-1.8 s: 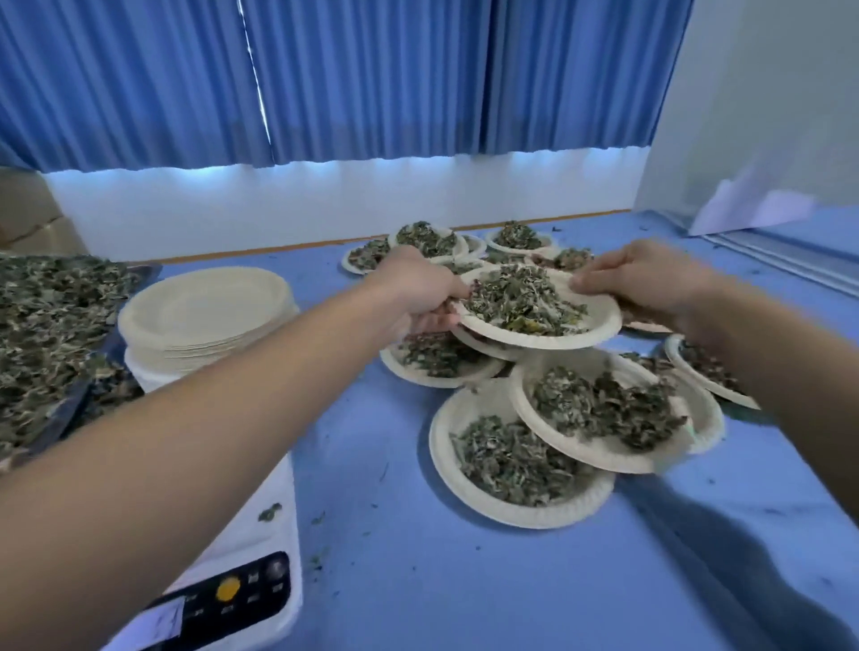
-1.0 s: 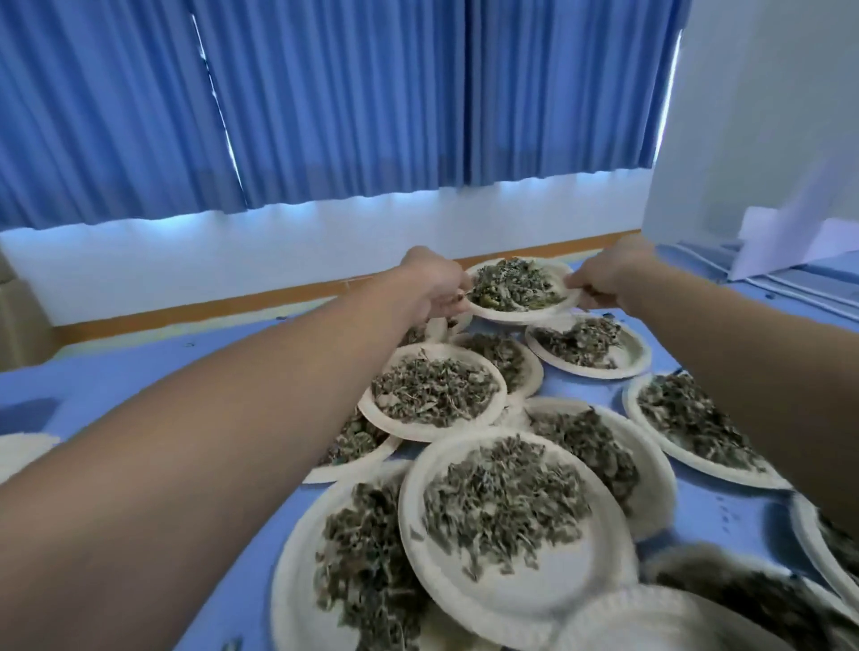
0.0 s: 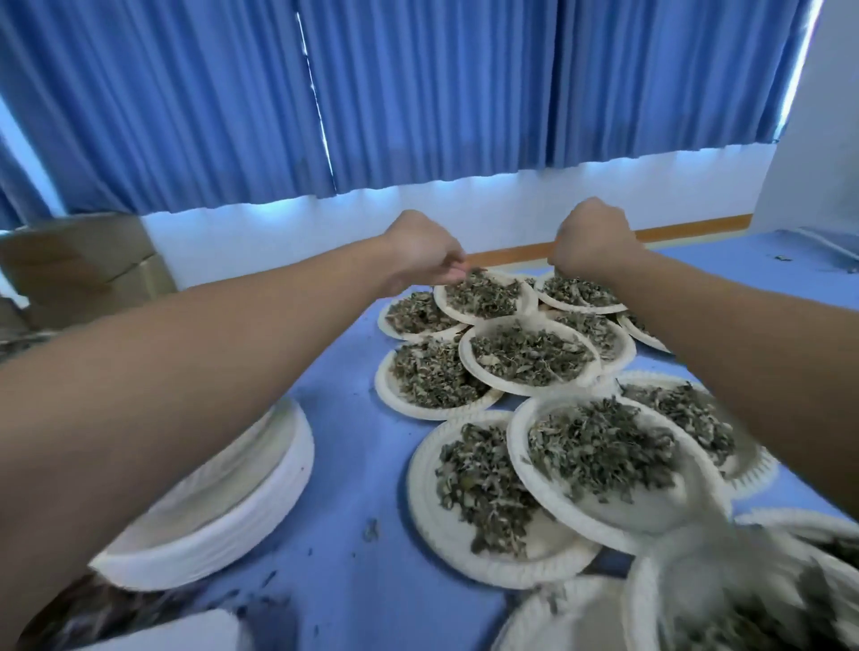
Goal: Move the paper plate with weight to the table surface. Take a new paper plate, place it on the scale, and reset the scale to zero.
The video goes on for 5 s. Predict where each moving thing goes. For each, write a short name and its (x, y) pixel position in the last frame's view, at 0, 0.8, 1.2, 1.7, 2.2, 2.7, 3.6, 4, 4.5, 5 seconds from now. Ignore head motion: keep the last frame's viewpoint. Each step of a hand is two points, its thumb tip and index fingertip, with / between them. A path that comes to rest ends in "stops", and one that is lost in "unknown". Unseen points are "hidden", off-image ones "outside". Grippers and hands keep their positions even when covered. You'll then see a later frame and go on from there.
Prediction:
beige paper plate: (201, 470) (201, 470) (201, 470) (201, 470) (201, 470) (141, 425) outside outside stops
left hand: (459, 259)/(457, 267) (33, 556)/(36, 578) outside (60, 622)/outside (75, 522)/(72, 541) (49, 519)/(57, 542) outside outside outside outside
right hand: (574, 250)/(574, 248) (163, 496)/(174, 467) (130, 499)/(127, 491) (121, 511)/(111, 496) (127, 505)/(111, 510) (61, 491)/(135, 488) outside (177, 553)/(164, 576) (326, 519)/(294, 549) (325, 515)/(297, 553)

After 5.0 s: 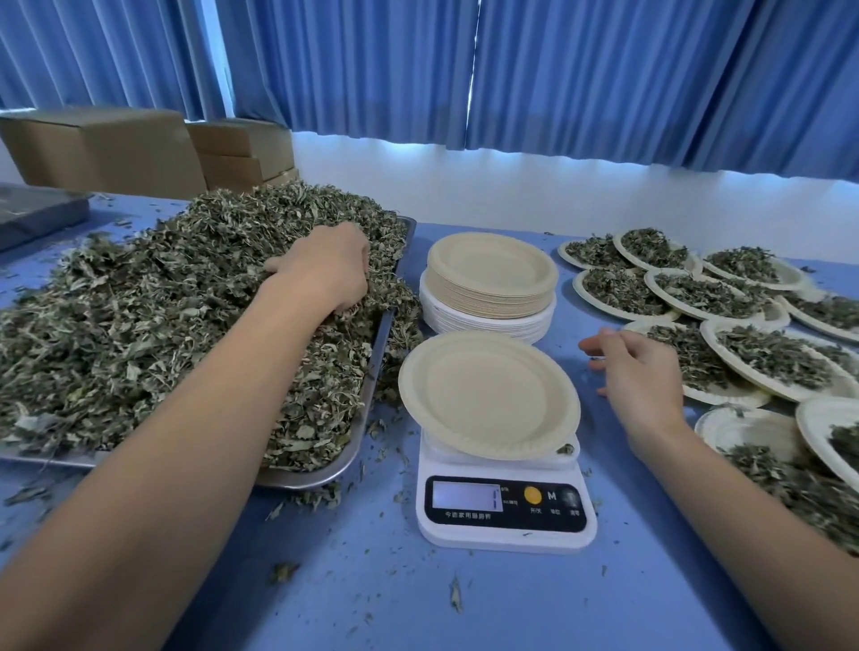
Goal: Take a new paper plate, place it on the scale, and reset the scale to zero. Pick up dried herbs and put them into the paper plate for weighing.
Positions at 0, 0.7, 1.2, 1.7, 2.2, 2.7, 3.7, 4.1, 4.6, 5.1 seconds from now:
handful of dried herbs: hidden (355, 268) (453, 295) (479, 385) stops
pinch of dried herbs: hidden hidden hidden hidden hidden hidden (505, 285) (347, 271) hidden hidden
left hand: (335, 288)/(365, 274) (347, 257)/(374, 240) (457, 295)/(473, 266) (491, 327)/(495, 300) (357, 317)/(346, 309) (415, 292)/(420, 281) (360, 274)/(366, 283) (267, 117)/(306, 161) (432, 271)/(426, 279) (443, 279)/(435, 291)
right hand: (604, 329)/(578, 346) (603, 330)/(576, 350) (601, 332)/(577, 353) (598, 334)/(576, 356) (596, 334)/(574, 356) (582, 309)/(567, 314) (495, 295)/(497, 273) (365, 268)/(372, 278) (576, 300)/(560, 305) (579, 328)/(562, 342)

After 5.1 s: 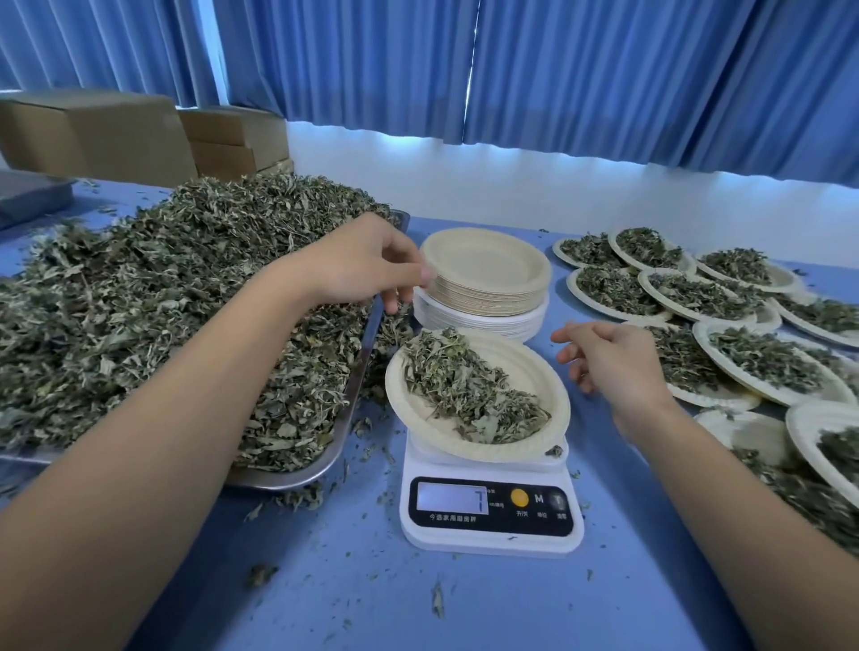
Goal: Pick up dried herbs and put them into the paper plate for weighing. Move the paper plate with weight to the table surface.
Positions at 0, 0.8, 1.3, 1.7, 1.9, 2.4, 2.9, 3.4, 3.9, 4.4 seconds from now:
beige paper plate: (478, 393) (630, 342) outside (836, 322) (818, 327) (810, 319) stops
handful of dried herbs: (470, 388) (641, 334) outside (834, 319) (816, 323) (807, 316) stops
left hand: (433, 275)/(425, 287) (549, 297)/(560, 292) (781, 278)/(766, 275) (780, 299)/(758, 281) (762, 302)/(750, 283) (723, 228)/(714, 231) (471, 253)/(480, 244) (466, 278)/(470, 276) (475, 274)/(482, 273) (469, 272)/(477, 276)
right hand: (571, 327)/(554, 341) (673, 316)/(681, 319) outside outside outside (797, 239)/(786, 251) (506, 281)/(502, 283) (491, 293)/(481, 285) (500, 282)/(487, 277) (496, 279)/(487, 284)

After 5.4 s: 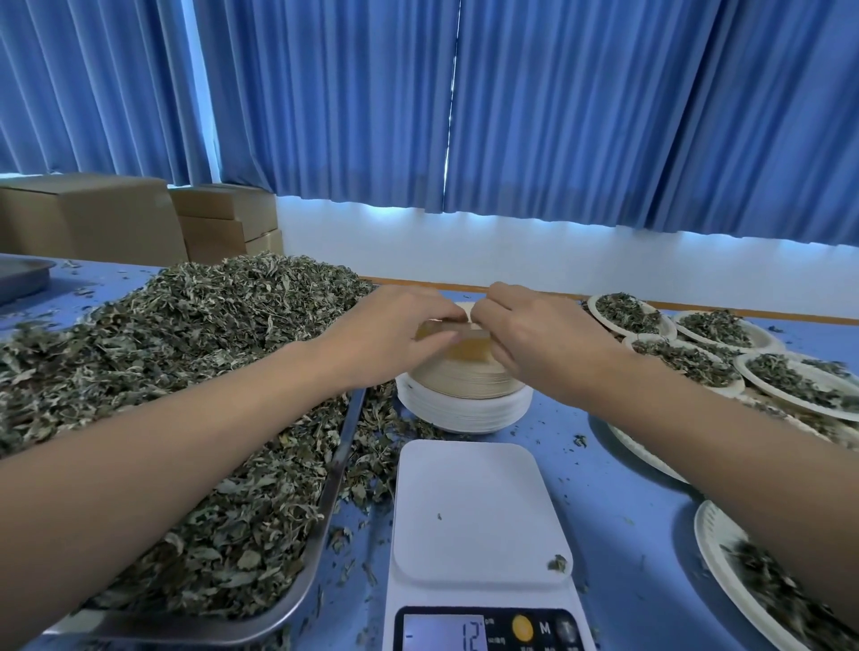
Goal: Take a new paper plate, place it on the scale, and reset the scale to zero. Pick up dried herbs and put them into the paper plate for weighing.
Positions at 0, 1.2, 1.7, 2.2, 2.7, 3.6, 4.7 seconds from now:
beige paper plate: (464, 319) (493, 507) stops
handful of dried herbs: hidden hidden hidden hidden (327, 363) (432, 355) (481, 482)
left hand: (461, 332)/(468, 324) (342, 363)/(336, 352) (342, 387)/(353, 392) (305, 451)/(344, 396) (319, 394)/(340, 348) (418, 381)/(435, 342) (327, 388)/(328, 374)
right hand: (502, 326)/(490, 322) (574, 384)/(560, 425) (578, 392)/(550, 423) (577, 393)/(550, 428) (587, 393)/(557, 426) (579, 392)/(553, 429) (573, 399)/(551, 432)

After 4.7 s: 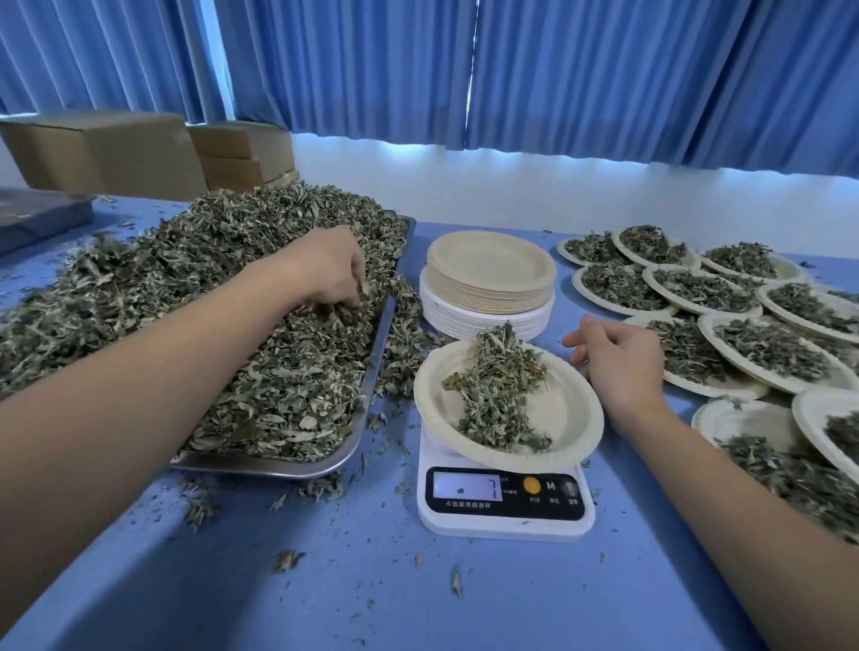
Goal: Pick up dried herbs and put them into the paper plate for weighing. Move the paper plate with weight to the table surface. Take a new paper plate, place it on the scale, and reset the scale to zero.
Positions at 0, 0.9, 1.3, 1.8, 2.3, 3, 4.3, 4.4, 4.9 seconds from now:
beige paper plate: (509, 401) (525, 394) (810, 347) outside outside outside stops
beige paper plate: (491, 262) (491, 262) (491, 262) (491, 262) (491, 262) (491, 262) (492, 246) (492, 248) (488, 369)
handful of dried herbs: (499, 389) (511, 380) (785, 328) outside outside outside hidden hidden hidden
left hand: (360, 304)/(360, 292) (475, 346)/(471, 337) (710, 306)/(699, 311) outside outside (578, 241)/(579, 254) (487, 246)/(491, 246) (487, 237)/(483, 243) (381, 231)/(383, 254)
right hand: (589, 315)/(567, 345) (595, 373)/(594, 369) outside outside outside (609, 262)/(600, 276) (525, 254)/(513, 247) (530, 258)/(520, 251) (554, 381)/(528, 369)

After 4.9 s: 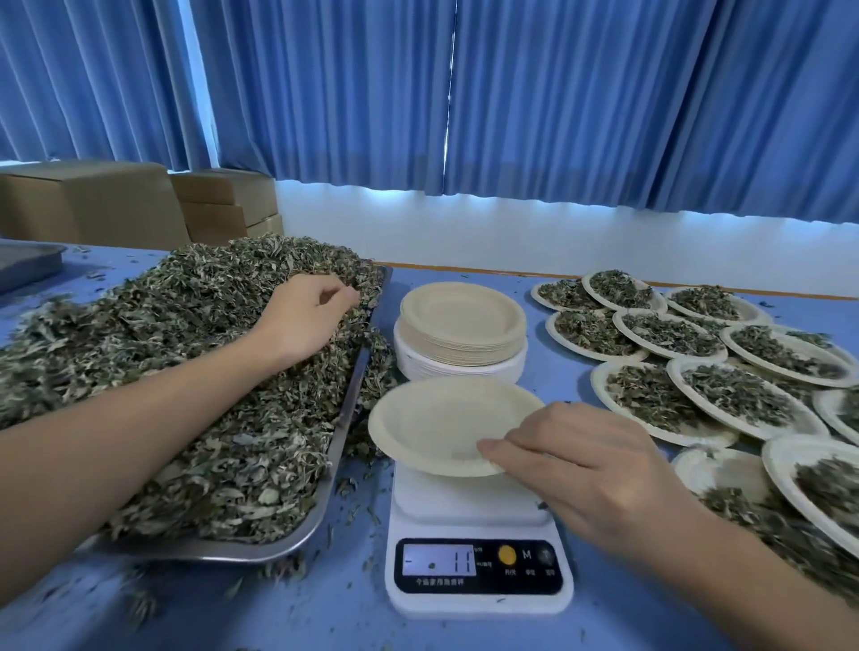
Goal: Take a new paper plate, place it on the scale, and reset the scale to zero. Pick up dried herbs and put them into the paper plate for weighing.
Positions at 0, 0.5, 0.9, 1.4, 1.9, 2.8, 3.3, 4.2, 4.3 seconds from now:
handful of dried herbs: hidden hidden hidden hidden hidden (345, 363) (327, 326) (445, 416) (445, 416)
left hand: (350, 285)/(353, 307) (360, 342)/(361, 315) (345, 375)/(344, 369) (313, 415)/(344, 357) (320, 375)/(343, 313) (328, 384)/(342, 338) (332, 314)/(339, 293) (400, 346)/(402, 340) (369, 357)/(372, 343)
right hand: (522, 440)/(496, 429) (558, 360)/(521, 374) (575, 346)/(544, 365) (572, 352)/(541, 375) (565, 356)/(538, 374) (536, 393)/(536, 389) (536, 394)/(535, 390) (533, 394)/(533, 399) (533, 394)/(532, 399)

